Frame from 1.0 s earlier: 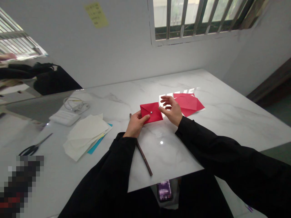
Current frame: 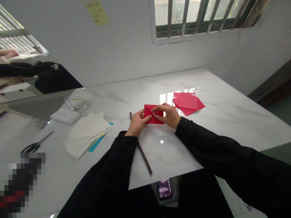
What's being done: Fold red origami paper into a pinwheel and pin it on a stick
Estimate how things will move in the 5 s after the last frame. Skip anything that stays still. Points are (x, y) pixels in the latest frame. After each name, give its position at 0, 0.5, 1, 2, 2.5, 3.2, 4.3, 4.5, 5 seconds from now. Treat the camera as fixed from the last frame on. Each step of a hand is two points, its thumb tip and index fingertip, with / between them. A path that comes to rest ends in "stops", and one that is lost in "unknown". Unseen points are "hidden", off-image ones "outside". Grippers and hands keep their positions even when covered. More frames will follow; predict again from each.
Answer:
folded red origami paper: (154, 114) (154, 114) (148, 113) (144, 112) (149, 114) (148, 111) stops
small metal pin: (154, 114) (153, 113) (161, 106) hidden hidden hidden hidden hidden hidden
left hand: (154, 117)/(153, 109) (153, 117)/(152, 110) (148, 115)/(145, 110) (142, 108)/(140, 105) (141, 113)/(141, 105) (142, 109)/(140, 102) (146, 110)/(141, 104) (147, 109)/(143, 104) (146, 109)/(147, 108)
right hand: (154, 116)/(151, 114) (154, 113)/(153, 111) (161, 105)/(161, 105) (158, 104)/(157, 101) (154, 114)/(154, 108) (156, 111)/(159, 98) (152, 117)/(161, 91) (153, 119)/(159, 92) (159, 113)/(159, 91)

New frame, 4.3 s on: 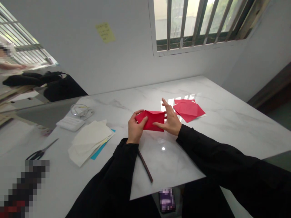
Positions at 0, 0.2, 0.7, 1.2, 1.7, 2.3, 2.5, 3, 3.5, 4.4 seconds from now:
folded red origami paper: (151, 120) (151, 120) (153, 119) (154, 115) (156, 113) (153, 114) (154, 113) (155, 111) (153, 112) (149, 110)
left hand: (149, 117)/(144, 111) (149, 116)/(146, 111) (149, 116)/(149, 115) (149, 116)/(143, 110) (156, 124)/(151, 116) (146, 117)/(144, 112) (145, 118)/(138, 110) (152, 120)/(150, 114) (148, 120)/(145, 109) (142, 118)/(137, 102)
right hand: (154, 124)/(162, 98) (155, 126)/(161, 99) (161, 120)/(161, 99) (163, 113)/(164, 106) (169, 111)/(165, 108) (164, 116)/(157, 110) (164, 115)/(158, 105) (166, 112)/(161, 103) (163, 113)/(159, 103) (162, 114)/(161, 100)

